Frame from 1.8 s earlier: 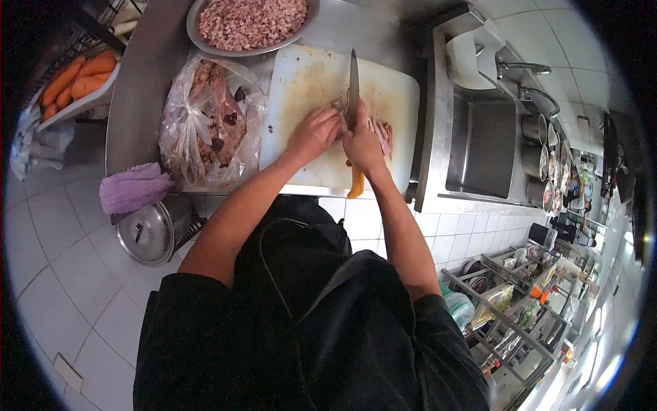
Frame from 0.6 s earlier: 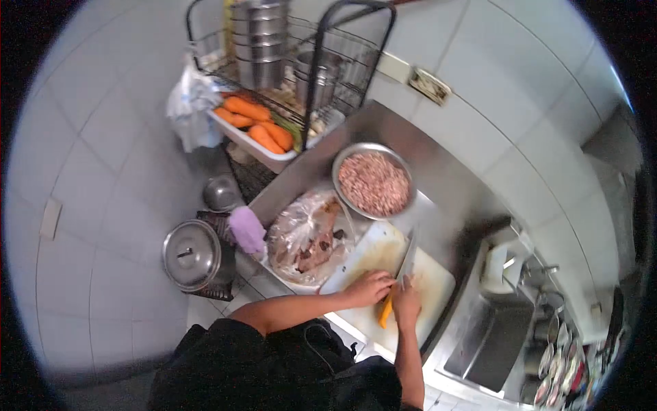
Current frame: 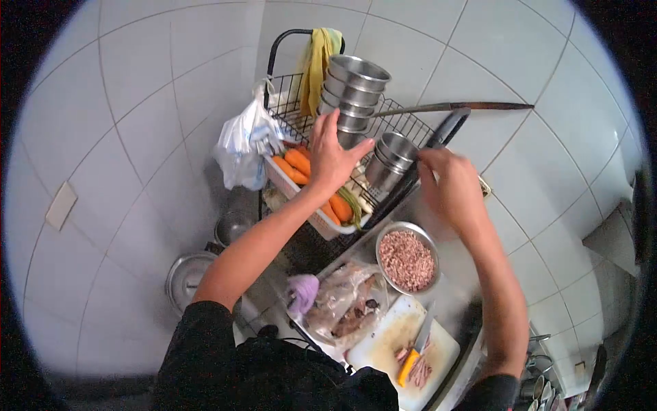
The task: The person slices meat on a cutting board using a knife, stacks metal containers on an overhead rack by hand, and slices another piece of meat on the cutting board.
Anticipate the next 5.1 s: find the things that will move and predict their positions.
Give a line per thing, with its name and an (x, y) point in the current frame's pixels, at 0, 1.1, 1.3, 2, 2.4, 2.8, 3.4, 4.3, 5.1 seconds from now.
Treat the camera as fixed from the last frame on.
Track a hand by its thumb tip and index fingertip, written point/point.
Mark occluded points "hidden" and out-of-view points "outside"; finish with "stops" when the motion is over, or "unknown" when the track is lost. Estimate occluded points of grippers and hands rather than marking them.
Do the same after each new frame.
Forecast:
small steel container: (394, 154) (394, 154) (394, 154) (389, 139) (387, 140) (462, 118) outside (530, 386) hidden
left hand: (369, 143)/(336, 111) (374, 91)/(330, 62) (375, 91)/(330, 63) (391, 164)/(375, 127) (397, 167)/(376, 143) (387, 174)/(369, 140) (287, 185)/(289, 175) (365, 294)/(373, 282) (414, 346)/(417, 345)
right hand: (426, 168)/(425, 165) (357, 77)/(360, 73) (357, 77)/(361, 72) (389, 158)/(397, 158) (384, 149)/(392, 152) (511, 157)/(509, 153) outside (420, 376)/(427, 371) (415, 367)/(422, 362)

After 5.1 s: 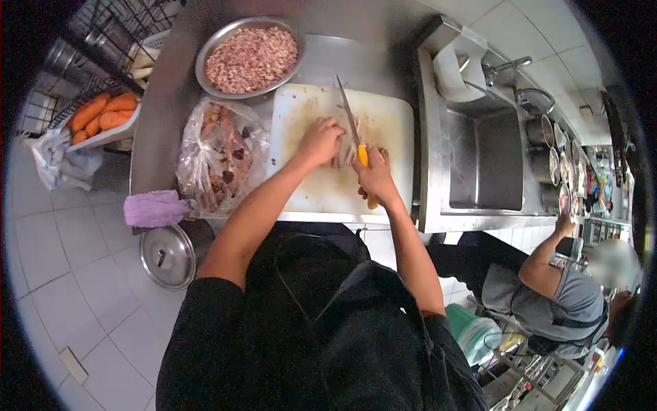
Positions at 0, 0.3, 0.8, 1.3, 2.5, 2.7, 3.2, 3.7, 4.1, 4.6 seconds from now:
yellow-handled knife: (359, 142) (354, 154) (341, 165) (338, 148) (337, 164) (337, 159) (339, 164) (346, 169) (334, 171) (333, 146)
chunk of cooked meat: (341, 154) (329, 156) (332, 158) (332, 155) (330, 154) (330, 155) (325, 155) (331, 156) (326, 158) (323, 156)
left hand: (336, 138)/(340, 133) (323, 131)/(324, 128) (329, 149)/(330, 146) (330, 153)/(330, 150) (330, 146)/(330, 143) (331, 147)/(330, 146) (317, 158)/(316, 152) (323, 158)/(323, 153) stops
right hand: (356, 163)/(364, 150) (355, 175)/(365, 149) (338, 188)/(351, 159) (334, 168)/(347, 140) (333, 190)/(347, 160) (332, 185)/(346, 156) (337, 188)/(350, 158) (344, 191)/(357, 162) (332, 193)/(345, 162) (328, 168)/(342, 139)

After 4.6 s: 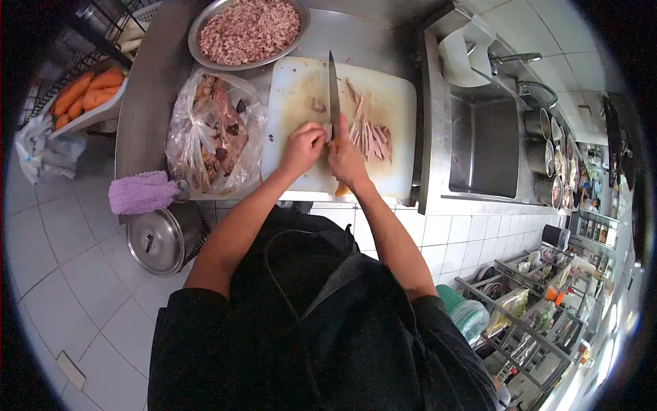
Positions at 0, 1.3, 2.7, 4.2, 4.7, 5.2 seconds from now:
yellow-handled knife: (336, 123) (332, 148) (333, 154) (335, 136) (337, 128) (352, 136)
left hand: (322, 136)/(322, 133) (322, 133)/(321, 131) (326, 124)/(325, 121) (327, 139)/(326, 139) (328, 138)/(327, 139) (318, 110)/(321, 103)
right hand: (331, 146)/(346, 115) (329, 175)/(343, 142) (331, 182)/(347, 147) (331, 165)/(346, 128) (333, 154)/(347, 121) (345, 157)/(362, 127)

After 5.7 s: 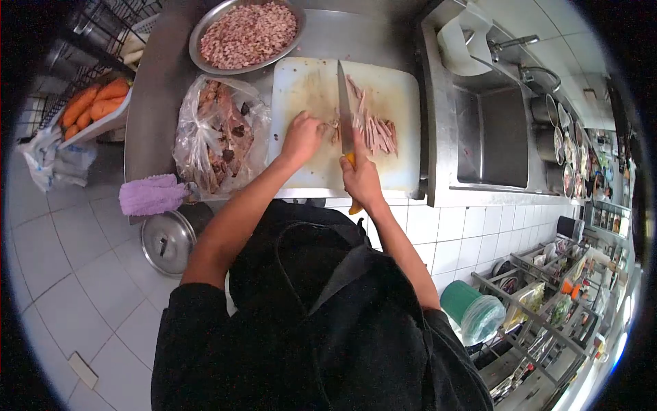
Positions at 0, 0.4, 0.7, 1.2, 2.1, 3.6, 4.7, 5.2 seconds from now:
yellow-handled knife: (347, 139) (345, 145) (345, 137) (335, 121) (333, 131) (360, 138) (396, 175) (385, 137)
bunch of meat strips: (376, 134) (376, 134) (376, 134) (376, 134) (376, 134) (342, 132) (347, 127) (348, 127)
left hand: (321, 128)/(321, 123) (324, 134)/(325, 129) (326, 133)/(325, 132) (325, 136)/(325, 132) (322, 132)/(322, 130) (330, 155)/(332, 129) (339, 95)/(330, 83) (328, 107)/(323, 105)
right hand: (345, 160)/(358, 128) (341, 169)/(355, 136) (345, 164)/(356, 130) (334, 147)/(343, 114) (329, 154)/(340, 121) (381, 167)/(370, 138) (395, 203)/(404, 183) (395, 223)/(363, 204)

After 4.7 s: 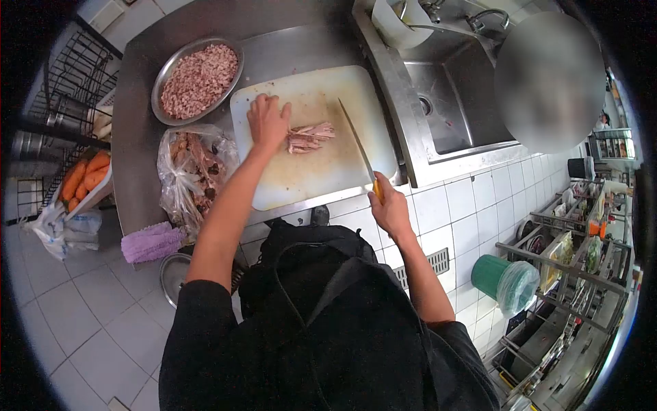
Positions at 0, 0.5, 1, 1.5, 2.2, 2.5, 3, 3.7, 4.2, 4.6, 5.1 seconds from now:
yellow-handled knife: (369, 167) (348, 134) (348, 134) (348, 134) (348, 134) (348, 134) (347, 134) (341, 164) (328, 121) (336, 164) (333, 142)
left hand: (291, 109)/(280, 101) (285, 124)/(281, 123) (282, 124)/(279, 122) (287, 124)/(282, 124) (289, 115)/(287, 113) (301, 123)/(298, 116) (326, 142)/(319, 124) (321, 131)/(316, 131) (318, 133)/(315, 130) (317, 131)/(313, 128) (309, 126)/(306, 123)
right hand: (373, 195)/(376, 172) (316, 212)/(292, 203) outside outside outside (431, 196)/(417, 169) (359, 166)/(363, 141) (344, 189)/(349, 159) (330, 139)/(333, 110) (337, 187)/(340, 154) (335, 156)/(338, 125)

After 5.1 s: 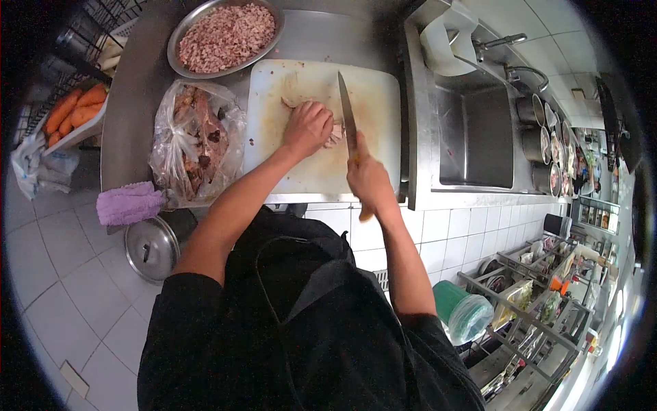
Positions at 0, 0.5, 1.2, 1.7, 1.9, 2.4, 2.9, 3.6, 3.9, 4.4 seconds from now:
yellow-handled knife: (352, 146) (341, 143) (354, 166) (338, 152) (341, 128) (338, 176) (344, 155) (337, 136) (339, 175) (331, 143)
left hand: (331, 121)/(328, 117) (331, 124)/(330, 121) (321, 110)/(318, 106) (328, 122)/(326, 120) (328, 123)/(326, 121) (325, 125)/(323, 121) (321, 122)/(318, 116) (318, 125)/(317, 119) stops
right hand: (353, 161)/(363, 131) (334, 164)/(351, 133) (354, 185)/(366, 152) (333, 180)/(349, 149) (339, 148)/(352, 120) (335, 205)/(350, 170) (342, 174)/(356, 138) (337, 154)/(348, 120) (341, 201)/(349, 162) (331, 164)/(343, 130)

